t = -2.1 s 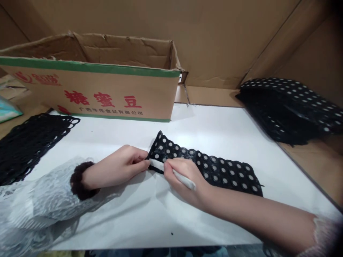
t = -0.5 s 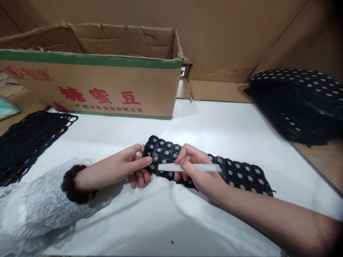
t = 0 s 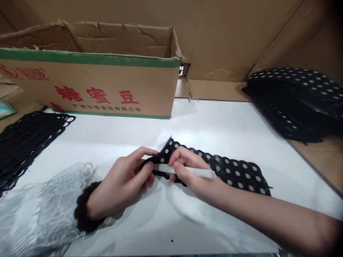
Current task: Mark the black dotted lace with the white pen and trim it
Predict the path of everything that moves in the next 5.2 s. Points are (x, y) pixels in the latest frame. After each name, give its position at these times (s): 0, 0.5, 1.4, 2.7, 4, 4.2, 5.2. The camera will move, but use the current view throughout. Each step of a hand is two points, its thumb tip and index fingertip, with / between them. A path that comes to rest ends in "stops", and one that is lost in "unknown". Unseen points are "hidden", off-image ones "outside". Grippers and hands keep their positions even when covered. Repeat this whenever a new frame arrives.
black dotted lace strip: (213, 164) (215, 168) (215, 167) (213, 164) (218, 165) (210, 159) (188, 178)
white pen: (184, 171) (184, 177) (183, 166) (183, 158) (189, 155) (189, 164) (194, 159)
left hand: (153, 164)/(156, 159) (155, 165)/(159, 157) (153, 162)/(147, 167) (156, 159)/(148, 164) (155, 155)/(149, 170) (153, 156)/(147, 170) (154, 155)/(148, 162)
right hand: (176, 164)/(173, 166) (171, 167)/(173, 166) (175, 158)/(182, 177) (173, 156)/(182, 174) (178, 151)/(182, 170) (174, 158)/(177, 178) (180, 155)/(184, 172)

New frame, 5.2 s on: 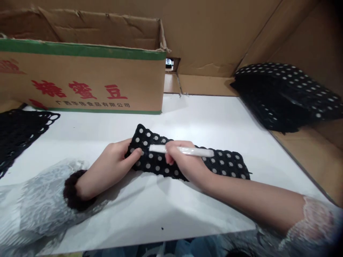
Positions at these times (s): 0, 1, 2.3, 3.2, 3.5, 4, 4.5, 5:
black dotted lace strip: (177, 170) (175, 170) (173, 171) (176, 166) (177, 168) (195, 154) (182, 164) (181, 163)
white pen: (181, 151) (178, 147) (177, 151) (176, 144) (177, 144) (171, 154) (187, 138) (187, 142)
left hand: (143, 150)/(138, 156) (143, 148)/(144, 153) (142, 144)/(139, 150) (147, 139)/(143, 147) (146, 139)/(142, 146) (146, 148)/(140, 155) (145, 136)/(143, 145) (149, 144)/(144, 150)
right hand: (168, 148)/(172, 164) (165, 144)/(168, 161) (162, 143)/(165, 159) (162, 137)/(156, 143) (163, 137)/(159, 147) (157, 145)/(164, 152) (174, 136)/(177, 148) (171, 136)/(167, 147)

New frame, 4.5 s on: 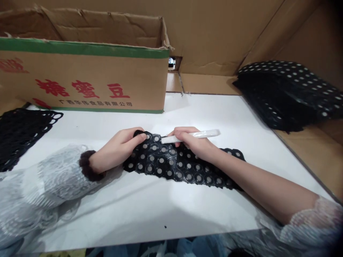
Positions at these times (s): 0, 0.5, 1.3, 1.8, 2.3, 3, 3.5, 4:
black dotted lace strip: (185, 163) (183, 162) (183, 162) (183, 165) (174, 171) (180, 165) (200, 151) (175, 169)
white pen: (190, 136) (190, 140) (189, 139) (187, 143) (177, 159) (185, 143) (180, 158) (185, 150)
left hand: (147, 135)/(146, 143) (151, 143)/(146, 149) (148, 137)/(142, 145) (149, 139)/(143, 145) (150, 147)/(147, 150) (146, 139)/(140, 145) (156, 147)/(149, 153) (149, 139)/(146, 143)
right hand: (176, 135)/(180, 147) (174, 134)/(170, 145) (175, 136)/(178, 150) (171, 138)/(174, 155) (163, 145)/(167, 156) (170, 138)/(173, 155) (162, 146)/(167, 155) (169, 144)/(177, 158)

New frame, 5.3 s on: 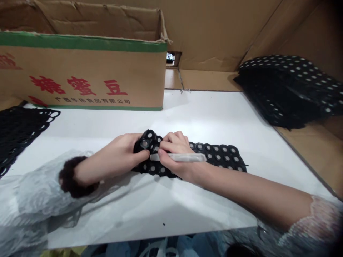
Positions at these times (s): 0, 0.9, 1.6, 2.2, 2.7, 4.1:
black dotted lace strip: (193, 148) (189, 148) (173, 165) (192, 163) (202, 143) (202, 140)
white pen: (178, 157) (176, 163) (179, 150) (202, 144) (193, 153) (188, 155)
left hand: (148, 154)/(147, 155) (147, 154)/(148, 155) (147, 148)/(147, 147) (162, 153)/(161, 161) (156, 155)/(150, 159) (153, 151)/(149, 150)
right hand: (161, 152)/(168, 158) (164, 160)/(165, 159) (168, 148)/(174, 145) (186, 145)/(186, 145) (175, 151)/(178, 150) (170, 153)/(174, 155)

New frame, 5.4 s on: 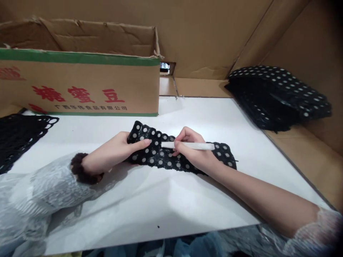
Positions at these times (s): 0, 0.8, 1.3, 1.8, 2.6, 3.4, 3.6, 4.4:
white pen: (188, 146) (184, 142) (175, 147) (186, 141) (181, 145) (179, 144) (178, 146) (185, 143)
left hand: (149, 143)/(147, 149) (150, 138)/(143, 135) (156, 148)/(154, 150) (146, 134)/(142, 136) (144, 136)/(144, 134) (144, 135)/(145, 134) (144, 144)/(148, 139) (151, 134)/(150, 134)
right hand: (175, 141)/(180, 143) (173, 137)/(176, 139) (168, 142)/(170, 143) (173, 137)/(179, 138) (169, 141)/(175, 142) (168, 141)/(173, 143) (165, 143)/(171, 146) (172, 141)/(177, 142)

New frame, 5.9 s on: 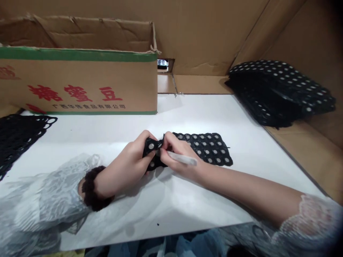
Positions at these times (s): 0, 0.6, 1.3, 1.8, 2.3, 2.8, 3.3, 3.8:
black dotted lace strip: (191, 143) (163, 143) (162, 146) (161, 142) (185, 139) (171, 155) (171, 152) (169, 157)
white pen: (179, 158) (181, 148) (180, 149) (177, 152) (176, 155) (184, 142) (187, 137) (181, 145)
left hand: (156, 149)/(156, 149) (152, 154)/(152, 147) (146, 158)/(149, 153) (149, 153)/(153, 152) (144, 153)/(150, 149) (147, 137)/(145, 133) (151, 138)/(154, 132) (155, 141)/(152, 141)
right hand: (163, 151)/(168, 151) (168, 147)/(174, 145) (166, 151)/(172, 148) (163, 153)/(168, 153) (161, 156)/(169, 157) (169, 140)/(175, 152) (173, 131)/(175, 142) (168, 138)/(172, 148)

